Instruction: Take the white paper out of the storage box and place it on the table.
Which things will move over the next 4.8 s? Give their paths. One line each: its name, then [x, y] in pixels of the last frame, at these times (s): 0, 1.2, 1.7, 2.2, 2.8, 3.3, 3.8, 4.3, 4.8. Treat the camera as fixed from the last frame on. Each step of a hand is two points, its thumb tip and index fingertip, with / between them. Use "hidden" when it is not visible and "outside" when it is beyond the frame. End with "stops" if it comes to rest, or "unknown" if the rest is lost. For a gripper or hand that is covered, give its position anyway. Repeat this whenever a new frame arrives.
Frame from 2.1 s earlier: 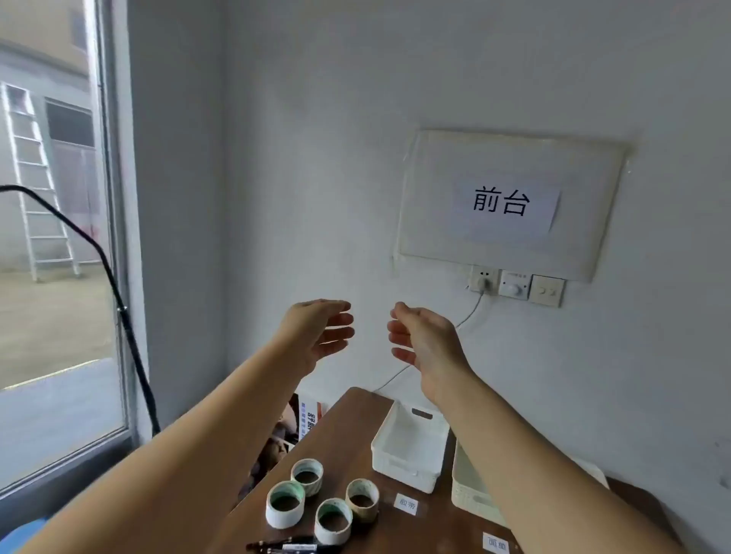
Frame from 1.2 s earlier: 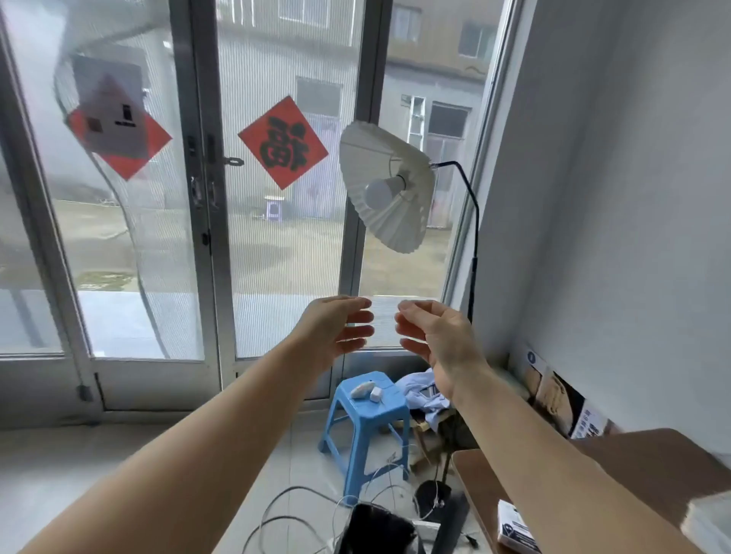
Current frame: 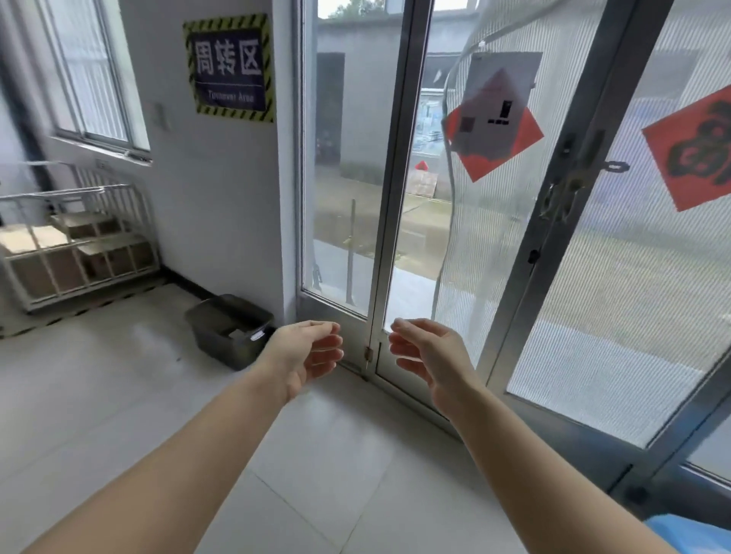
left hand: [330, 328]/[339, 331] [227, 236]/[233, 234] [221, 222]/[226, 221] [213, 218]/[217, 217] [205, 227]/[207, 226] [212, 248]/[214, 247] [222, 302]/[225, 301] [234, 335]/[235, 337] [236, 336]/[236, 339]
right hand: [392, 323]/[390, 329] [260, 229]/[259, 230] [246, 215]/[245, 216] [233, 212]/[233, 213] [223, 224]/[222, 225] [228, 247]/[226, 247] [234, 301]/[232, 301] [242, 330]/[243, 331] [243, 333]/[244, 333]

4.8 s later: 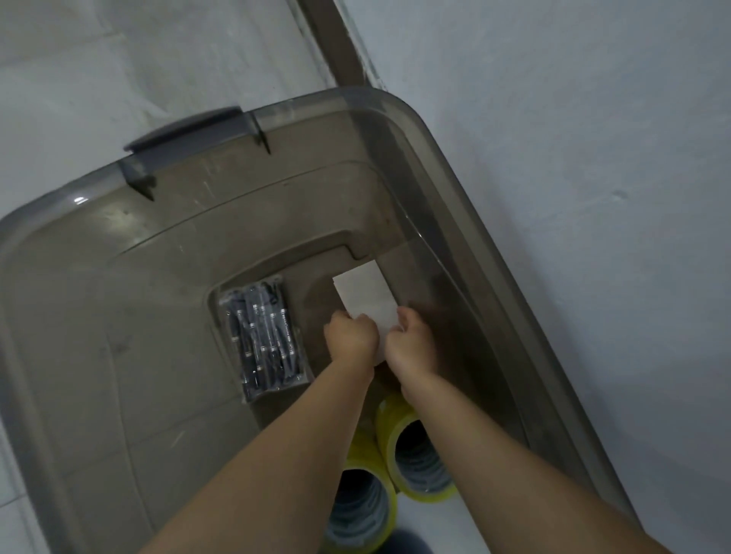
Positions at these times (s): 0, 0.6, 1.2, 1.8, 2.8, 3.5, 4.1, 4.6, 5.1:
white paper: [369, 308] [345, 297] hidden hidden hidden hidden hidden hidden hidden
left hand: [362, 321]/[361, 315] [322, 304]/[316, 260] unknown
right hand: [394, 327]/[400, 303] [384, 309]/[382, 287] unknown

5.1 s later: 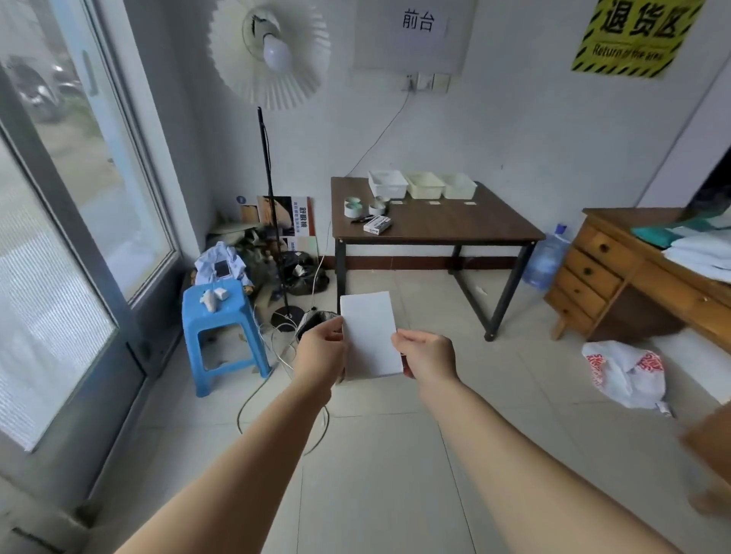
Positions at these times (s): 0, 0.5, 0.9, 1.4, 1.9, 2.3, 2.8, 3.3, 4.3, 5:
white paper: [371, 335] [428, 266] [447, 232] [448, 200] [444, 190] [441, 191] [432, 205] [426, 217] [425, 223] [429, 210]
left hand: [337, 354]/[355, 342] [406, 277]/[407, 260] [426, 244]/[427, 231] [431, 211]/[440, 199] [431, 199]/[432, 190] [428, 196]/[426, 192] [420, 205]/[420, 204] [418, 216]/[417, 216] [417, 221]/[416, 224] [414, 196]/[415, 196]
right hand: [394, 338]/[394, 330] [441, 271]/[440, 269] [458, 238]/[455, 237] [457, 205]/[455, 204] [451, 196]/[450, 196] [448, 195]/[448, 195] [439, 209]/[439, 210] [434, 220]/[434, 221] [433, 226]/[432, 227] [428, 191]/[428, 189]

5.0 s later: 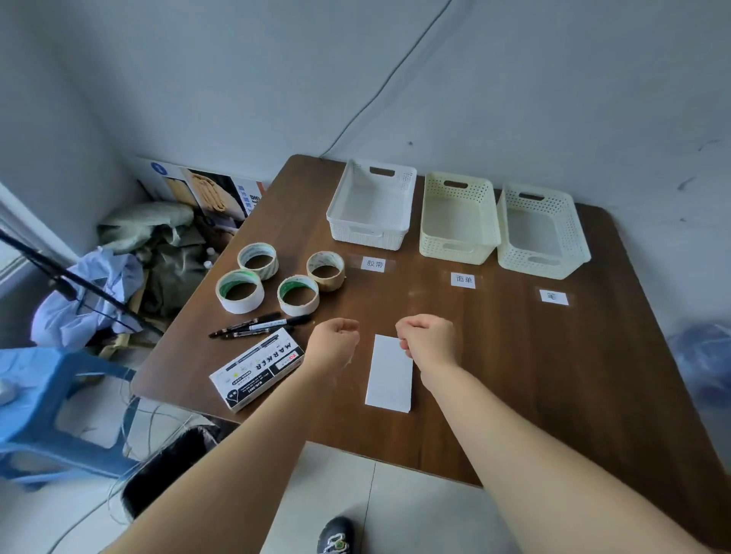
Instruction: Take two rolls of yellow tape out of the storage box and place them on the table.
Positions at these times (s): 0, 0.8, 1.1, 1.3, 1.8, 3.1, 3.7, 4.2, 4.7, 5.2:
left hand: [351, 335]/[359, 325] outside unknown
right hand: [400, 322]/[395, 324] outside unknown

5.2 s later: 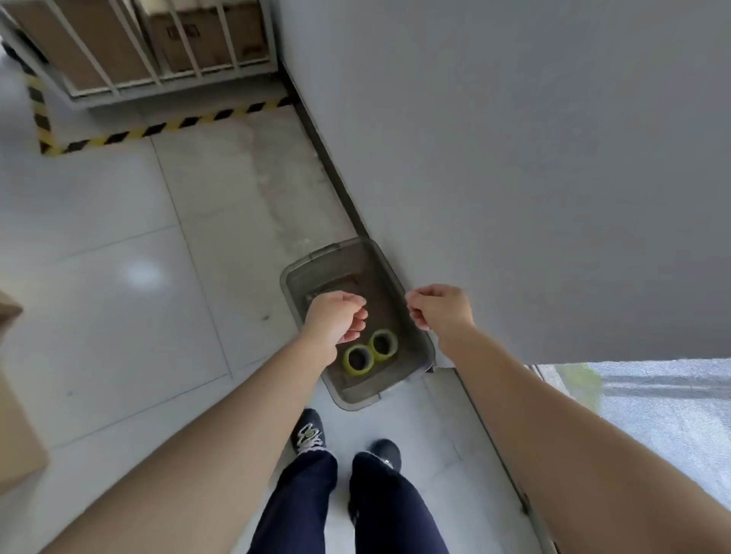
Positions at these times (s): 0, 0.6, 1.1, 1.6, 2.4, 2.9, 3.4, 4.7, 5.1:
yellow tape roll: [359, 360] [359, 360] [359, 360] [359, 359] [354, 348] [350, 353] [347, 339] [346, 322] [349, 295]
yellow tape roll: [384, 344] [384, 344] [384, 344] [383, 343] [379, 336] [376, 339] [372, 331] [372, 310] [383, 284]
left hand: [359, 301]/[364, 303] [345, 326]/[350, 325] [344, 341]/[341, 347] [343, 351]/[348, 358] [339, 334]/[346, 341] [339, 335]/[339, 344] [331, 329]/[333, 332] [332, 310]/[336, 308] [333, 279]/[341, 276]
right hand: [408, 295]/[409, 300] [389, 308]/[389, 313] [384, 321]/[389, 325] [380, 329]/[378, 339] [378, 322]/[376, 330] [373, 328]/[374, 330] [378, 317]/[372, 323] [371, 301]/[369, 296] [384, 271]/[380, 268]

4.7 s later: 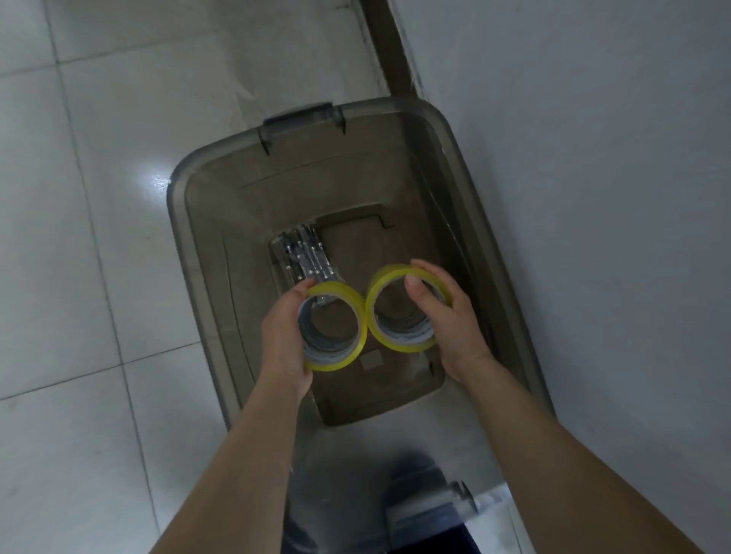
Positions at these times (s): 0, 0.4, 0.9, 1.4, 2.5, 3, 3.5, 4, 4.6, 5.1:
yellow tape roll: [331, 326] [288, 286] hidden hidden hidden hidden hidden hidden hidden hidden
yellow tape roll: [407, 308] [535, 247] hidden hidden hidden hidden hidden hidden hidden hidden
left hand: [305, 285]/[319, 280] [244, 184]/[287, 179] unknown
right hand: [407, 281]/[406, 261] [535, 156]/[475, 160] unknown

